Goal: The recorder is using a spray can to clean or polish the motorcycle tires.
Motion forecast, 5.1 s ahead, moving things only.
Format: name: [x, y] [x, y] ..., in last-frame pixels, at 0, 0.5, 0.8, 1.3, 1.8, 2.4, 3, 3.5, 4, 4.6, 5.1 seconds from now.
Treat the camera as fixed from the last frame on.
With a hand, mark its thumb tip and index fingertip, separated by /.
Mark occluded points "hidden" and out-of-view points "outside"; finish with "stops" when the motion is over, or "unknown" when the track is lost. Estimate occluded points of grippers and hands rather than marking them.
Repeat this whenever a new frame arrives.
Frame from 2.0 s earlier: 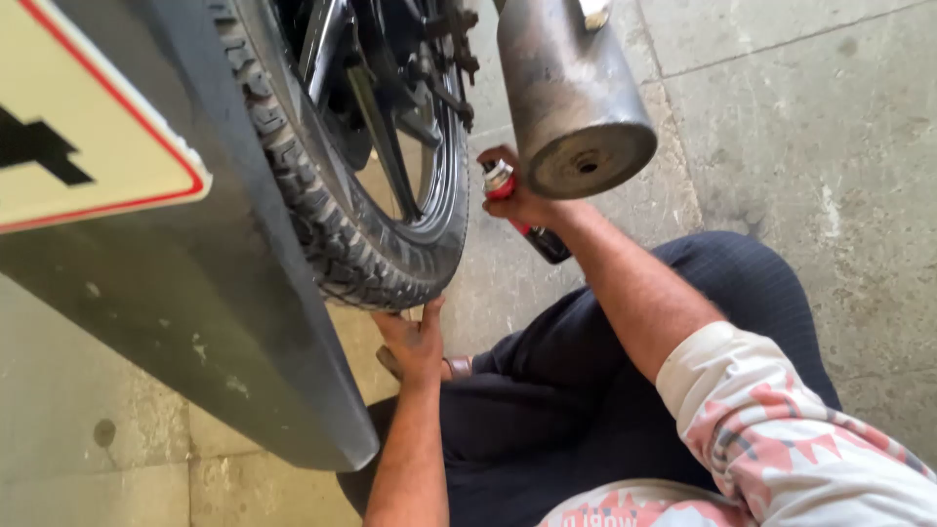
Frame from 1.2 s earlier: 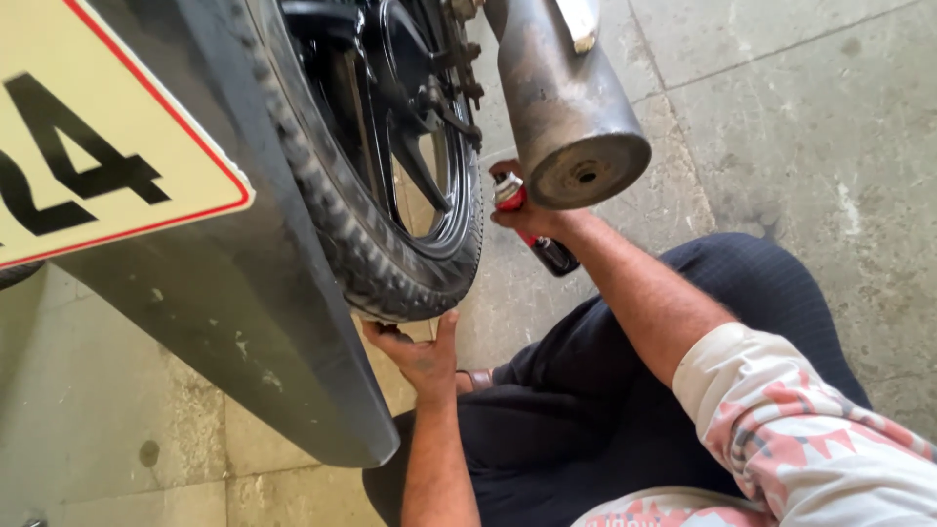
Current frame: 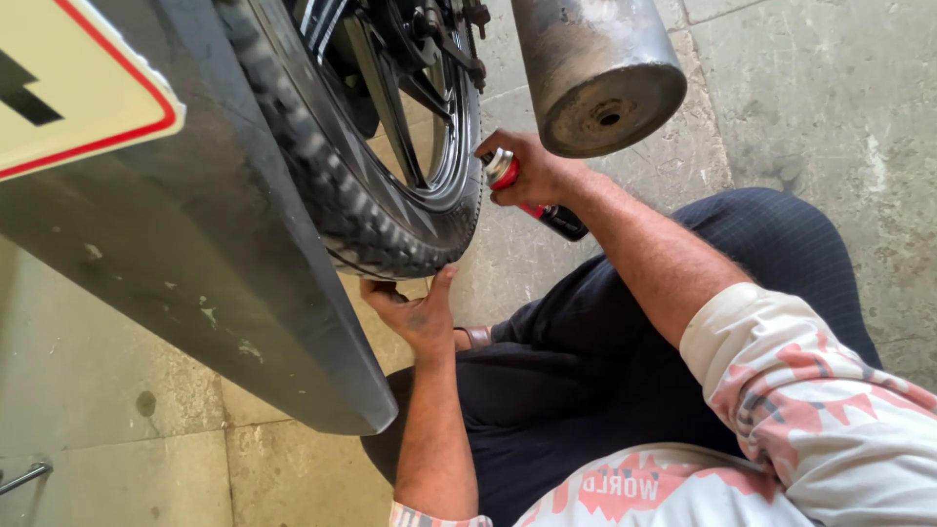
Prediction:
red and black spray can: [534, 198] [535, 197] [542, 193] [532, 200] [550, 183] [546, 180] [545, 187] [555, 181] [560, 189] [550, 194] [550, 198]
left hand: [454, 267]/[374, 262] [468, 262]/[382, 256] [457, 264]/[378, 256] [469, 269]/[374, 261] [471, 264]/[386, 252] [475, 264]/[390, 251] [446, 285]/[345, 286] [465, 272]/[376, 262] [461, 268]/[378, 259] [461, 267]/[381, 261] [461, 275]/[375, 264]
right hand: [498, 201]/[480, 152] [497, 201]/[482, 148] [503, 193]/[488, 143] [494, 205]/[477, 152] [510, 181]/[507, 123] [503, 173]/[505, 117] [504, 178]/[503, 122] [514, 171]/[520, 116] [520, 180]/[521, 128] [511, 191]/[507, 138] [512, 190]/[511, 134]

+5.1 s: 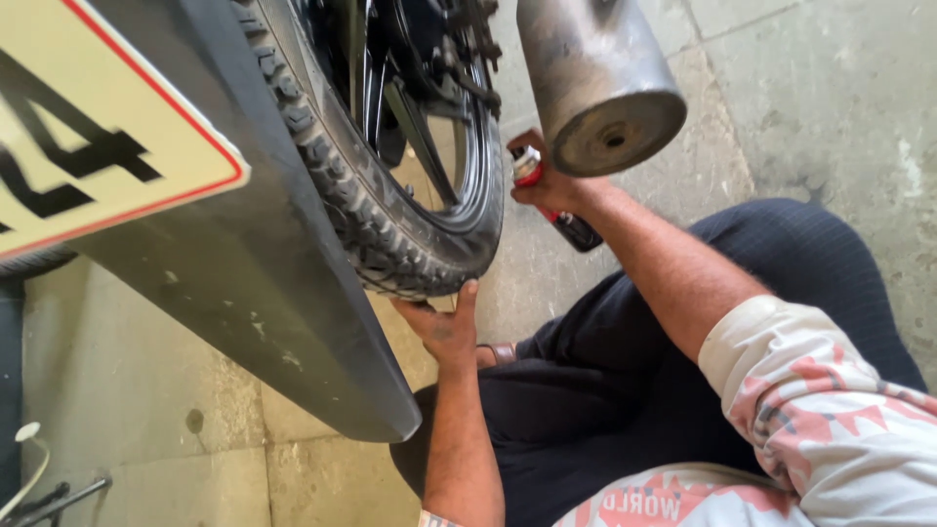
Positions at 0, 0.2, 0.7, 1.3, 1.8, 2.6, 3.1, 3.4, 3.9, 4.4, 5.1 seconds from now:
red and black spray can: [556, 205] [559, 213] [562, 233] [579, 240] [580, 264] [572, 260] [573, 260] [568, 261] [564, 261] [562, 260] [524, 251]
motorcycle rear wheel with black tire: [388, 139] [392, 125] [388, 124] [384, 137] [358, 144] [342, 148] [366, 139] [354, 146] [350, 148] [348, 146] [346, 127]
left hand: [474, 283]/[393, 277] [471, 287]/[381, 285] [436, 263]/[365, 263] [429, 272]/[345, 270] [492, 286]/[439, 274] [427, 299]/[420, 285] [395, 309]/[375, 283] [393, 321]/[391, 294] [410, 320]/[404, 284] [421, 313]/[417, 280] [399, 306]/[427, 275]
right hand: [519, 200]/[515, 147] [520, 205]/[515, 155] [520, 226]/[514, 176] [532, 233]/[524, 175] [536, 263]/[526, 210] [530, 262]/[522, 210] [531, 265]/[522, 212] [528, 267]/[517, 215] [524, 268]/[513, 216] [523, 265]/[509, 215] [509, 276]/[497, 221]

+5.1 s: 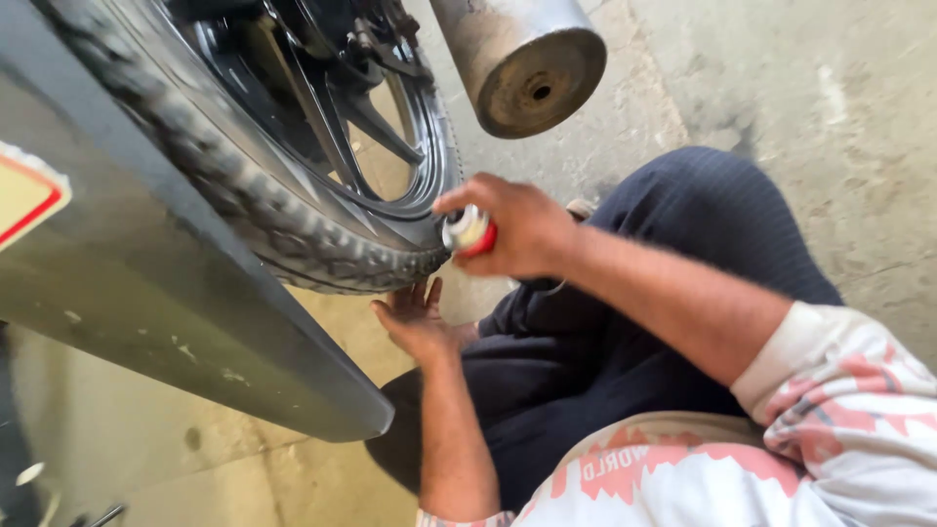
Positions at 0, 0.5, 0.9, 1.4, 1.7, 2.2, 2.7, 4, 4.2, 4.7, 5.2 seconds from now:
red and black spray can: [480, 237] [705, 151] [650, 191] [657, 184] [705, 150] [657, 191] [649, 183] [505, 352] [450, 384] [348, 340] [355, 352]
motorcycle rear wheel with black tire: [293, 132] [397, 114] [414, 115] [401, 119] [392, 119] [379, 120] [378, 126] [473, 117] [473, 117] [473, 117] [525, 52]
left hand: [371, 308]/[396, 274] [410, 279]/[427, 252] [438, 287]/[421, 256] [415, 290]/[420, 261] [406, 288]/[413, 258] [398, 287]/[416, 261] [401, 287]/[421, 264] [539, 364]/[461, 323] [479, 373]/[426, 338] [312, 344]/[312, 339] [323, 350]/[319, 351]
right hand: [468, 264]/[448, 210] [651, 156]/[701, 103] [610, 201]/[611, 160] [616, 196]/[614, 157] [657, 162]/[666, 122] [619, 209]/[610, 172] [614, 202]/[603, 166] [462, 352]/[458, 292] [426, 397]/[403, 341] [419, 378]/[401, 359] [413, 312]/[384, 295]

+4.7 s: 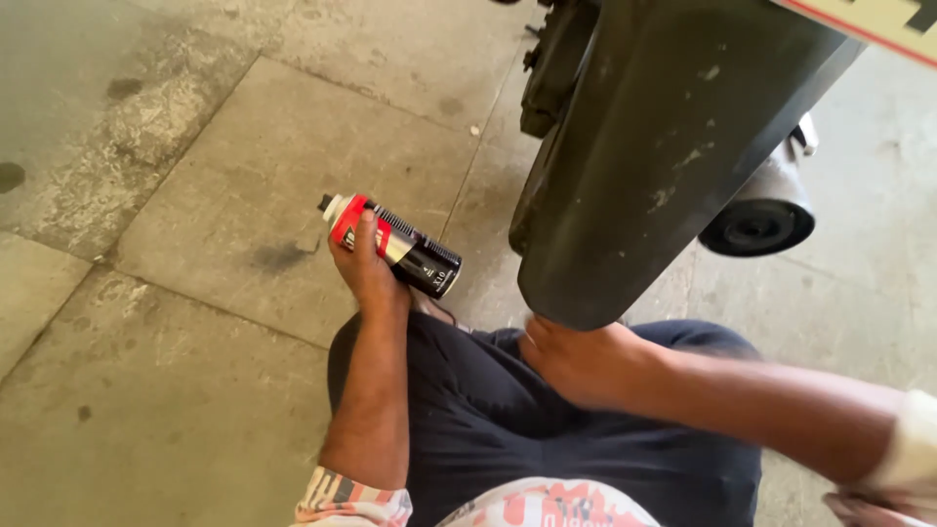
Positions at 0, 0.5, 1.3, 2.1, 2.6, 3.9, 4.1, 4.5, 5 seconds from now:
red and black spray can: [394, 246] [359, 254] [374, 287] [389, 321] [430, 340] [552, 281] [570, 278] [594, 311] [593, 305]
motorcycle rear wheel with black tire: [534, 190] [608, 200] [791, 225] [687, 209] [664, 187] [782, 267] [787, 268] [771, 261] [760, 265]
left hand: [364, 214]/[351, 205] [339, 222]/[317, 215] [361, 273]/[321, 239] [365, 296]/[315, 234] [379, 304]/[369, 238] [565, 245]/[557, 204] [597, 261]/[590, 212] [614, 286]/[616, 246] [625, 297]/[622, 252]
right hand: [543, 363]/[534, 333] [582, 309]/[570, 274] [650, 348]/[653, 320] [602, 341]/[604, 328] [622, 357]/[633, 350] [687, 373]/[677, 350] [686, 369]/[680, 352] [864, 272]/outside [654, 378]/[698, 384]

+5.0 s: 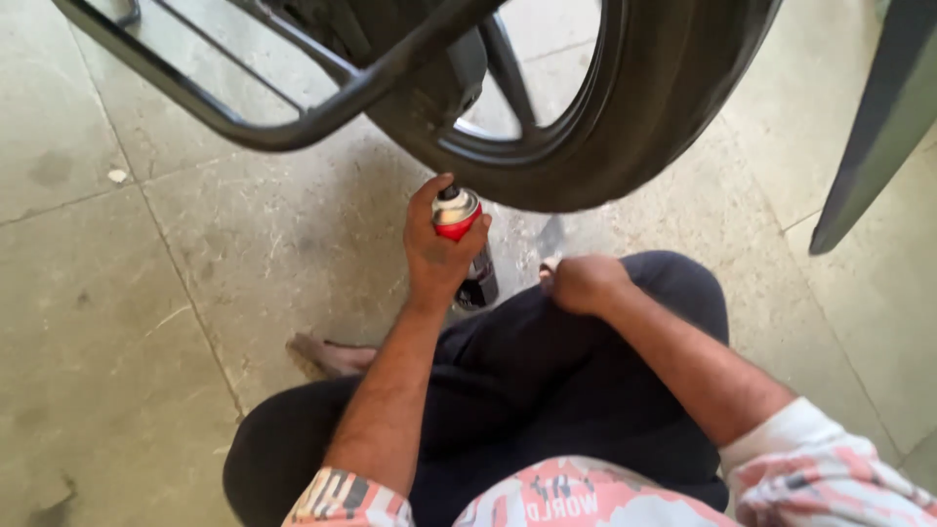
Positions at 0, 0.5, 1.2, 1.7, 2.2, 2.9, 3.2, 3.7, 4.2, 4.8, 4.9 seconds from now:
red and black spray can: [466, 249] [471, 249] [473, 251] [472, 251] [476, 255] [475, 258] [472, 257] [468, 254] [456, 233] [459, 229] [462, 227]
motorcycle rear wheel with black tire: [571, 85] [571, 85] [571, 85] [571, 85] [564, 102] [548, 106] stops
left hand: [484, 216]/[446, 177] [499, 222]/[470, 182] [503, 227]/[476, 186] [503, 228]/[476, 189] [506, 231]/[479, 190] [506, 233]/[478, 193] [506, 235]/[477, 194] [499, 225]/[470, 186] [484, 198]/[461, 160] stops
right hand: [541, 252]/[568, 226] [517, 305]/[528, 288] [517, 305]/[527, 283] [520, 304]/[525, 279] [686, 147]/[784, 73] [518, 321]/[535, 303] stops

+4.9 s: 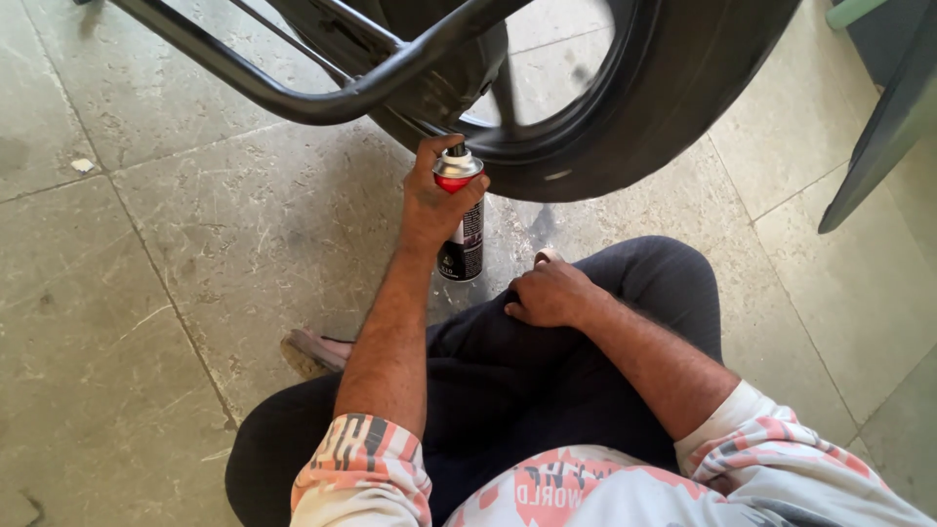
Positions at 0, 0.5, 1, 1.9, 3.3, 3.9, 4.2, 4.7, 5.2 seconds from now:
red and black spray can: [460, 215] [468, 215] [467, 215] [479, 210] [472, 219] stops
motorcycle rear wheel with black tire: [586, 83] [586, 83] [586, 83] [586, 83] [604, 56] [601, 62] [590, 63] [590, 63] [587, 70]
left hand: [485, 181]/[460, 143] [494, 184]/[472, 143] [495, 183]/[471, 142] [504, 177]/[482, 135] [500, 187]/[480, 142] [497, 181]/[473, 144] [498, 178]/[475, 141] [501, 181]/[478, 144] [501, 187]/[477, 146]
right hand: [507, 312]/[524, 297] [507, 310]/[523, 297] [507, 310]/[523, 295] [514, 302]/[530, 290] [707, 141]/[786, 71] [675, 158]/[734, 124] [532, 238]/[530, 223] [512, 263]/[520, 241] [569, 191]/[600, 152]

